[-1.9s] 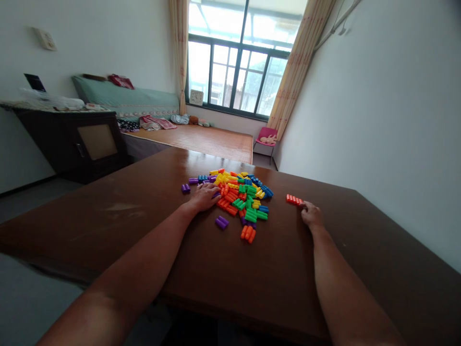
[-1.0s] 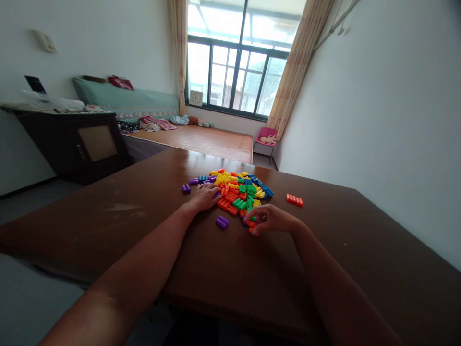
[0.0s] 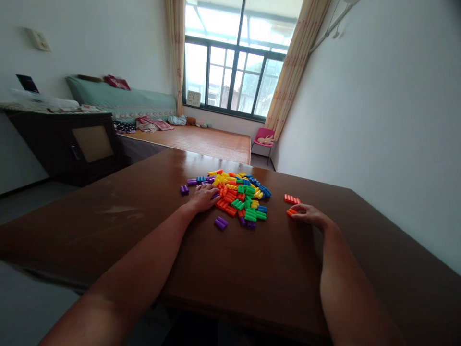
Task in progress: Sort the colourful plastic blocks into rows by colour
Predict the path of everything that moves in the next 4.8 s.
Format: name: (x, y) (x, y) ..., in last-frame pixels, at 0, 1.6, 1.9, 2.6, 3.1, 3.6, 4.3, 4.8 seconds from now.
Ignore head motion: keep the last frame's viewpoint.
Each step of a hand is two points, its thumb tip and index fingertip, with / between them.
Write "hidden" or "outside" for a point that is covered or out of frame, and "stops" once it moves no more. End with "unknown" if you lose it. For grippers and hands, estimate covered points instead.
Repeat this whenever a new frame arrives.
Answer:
small orange block: (292, 212) hidden hidden (280, 201) (280, 200) (281, 193) stops
right hand: (290, 215)/(291, 210) (285, 202)/(285, 197) (286, 203)/(284, 199) (284, 201)/(281, 198) (282, 202)/(279, 200) (285, 198)/(285, 191) (291, 203)/(292, 199) (284, 206)/(285, 199)

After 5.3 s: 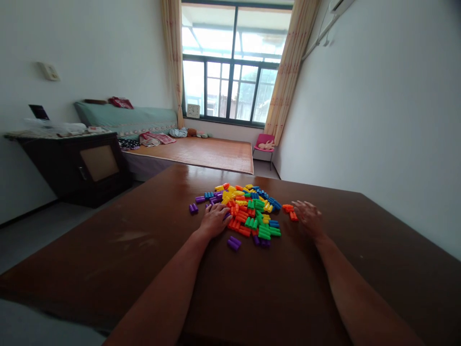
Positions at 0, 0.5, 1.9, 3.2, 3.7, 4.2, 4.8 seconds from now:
long orange block: (294, 216) (294, 216) hidden (303, 213) stops
small orange block: hidden hidden hidden hidden (239, 215) (283, 212) (326, 209)
right hand: (297, 210)/(293, 204) (294, 204)/(293, 203) (292, 215)/(288, 209) (302, 209)/(305, 204) (235, 222)/(234, 214) unknown

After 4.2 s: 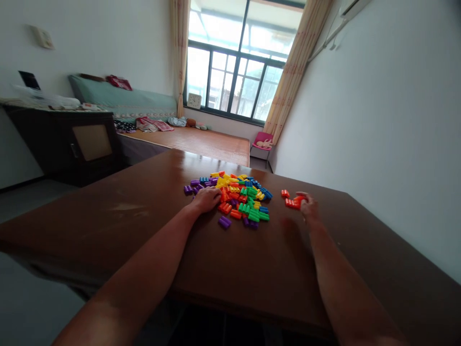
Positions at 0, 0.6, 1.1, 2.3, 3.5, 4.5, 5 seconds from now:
small orange block: (272, 201) (312, 203) (310, 202) (301, 203) stops
small orange block: hidden hidden hidden hidden (224, 206) (226, 208) (267, 183)

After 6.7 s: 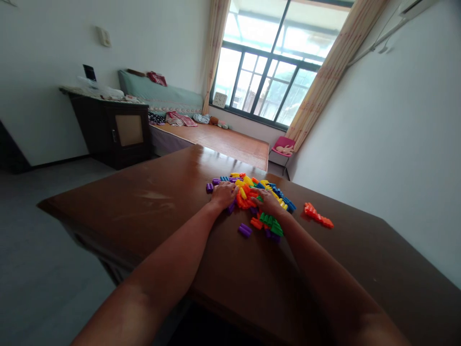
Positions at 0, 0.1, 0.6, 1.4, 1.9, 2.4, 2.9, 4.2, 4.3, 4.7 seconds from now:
small orange block: hidden hidden hidden (258, 195) (267, 196) (325, 207) (313, 206) stops
small orange block: hidden hidden hidden hidden hidden hidden hidden (251, 193) (264, 193) (320, 200)
left hand: (238, 188)/(236, 191) (238, 189)/(236, 192) (233, 193)/(236, 196) (259, 197)/(260, 190) (259, 198)/(257, 185) (259, 197)/(257, 194) (258, 197)/(257, 197) (249, 190)/(247, 185) stops
right hand: (252, 198)/(250, 191) (249, 203)/(244, 197) (270, 203)/(263, 204) (259, 198)/(255, 191) (267, 202)/(264, 192) (319, 211)/(318, 206) (307, 209)/(305, 203) (250, 200)/(249, 188) (262, 200)/(261, 190) (314, 202)/(315, 197)

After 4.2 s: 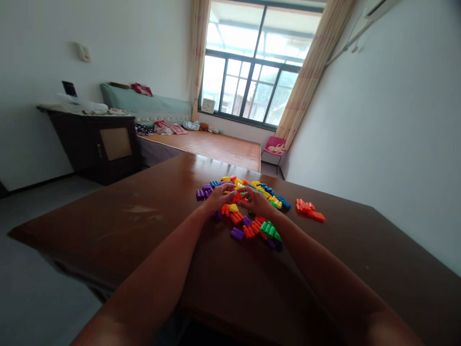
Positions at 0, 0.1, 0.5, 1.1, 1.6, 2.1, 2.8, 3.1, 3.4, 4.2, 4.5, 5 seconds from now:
small orange block: (238, 197) (251, 196) (310, 196) (302, 199) (300, 200) (300, 200) (300, 200) (300, 200) (300, 200) hidden hidden hidden
small orange block: hidden hidden (244, 201) (244, 201) (244, 201) (238, 197) (237, 197) (239, 196) (237, 194) (308, 191) (315, 200) (311, 203)
left hand: (238, 193)/(237, 188) (238, 192)/(237, 189) (238, 192)/(236, 191) (237, 191)/(235, 190) (230, 191)/(231, 190) (231, 196)/(235, 193) (243, 200)/(242, 197) (240, 195)/(242, 194) (242, 199)/(245, 189) (242, 198)/(244, 193) (245, 200)/(246, 196) (245, 202)/(247, 199)
right hand: (240, 203)/(238, 192) (253, 202)/(251, 192) (306, 198)/(306, 193) (302, 200)/(301, 198) (247, 200)/(248, 198) (244, 199)/(241, 196) (239, 198)/(237, 186) (235, 201)/(233, 187) (236, 204)/(235, 195) (304, 197)/(305, 191) (314, 204)/(313, 199) (316, 201)/(315, 201)

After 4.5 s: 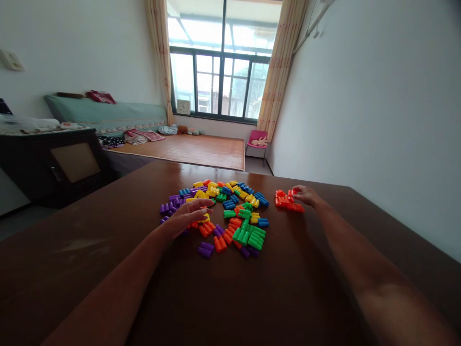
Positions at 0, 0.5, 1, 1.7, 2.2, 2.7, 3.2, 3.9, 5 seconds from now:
small orange block: hidden hidden hidden (220, 211) (196, 205) (214, 207) (266, 190) (297, 199) (286, 207)
left hand: (208, 212)/(213, 204) (210, 214)/(215, 208) (194, 199)/(196, 195) (197, 203)/(199, 201) (201, 204)/(203, 197) (196, 215)/(204, 209) (206, 219)/(210, 210) (205, 218)/(210, 209) (198, 218)/(201, 211)
right hand: (293, 197)/(292, 191) (295, 193)/(294, 193) (285, 187)/(285, 187) (223, 210)/(226, 206) (204, 209)/(204, 198) (221, 211)/(222, 203) (269, 193)/(270, 188) (298, 201)/(297, 197) (212, 214)/(207, 210)

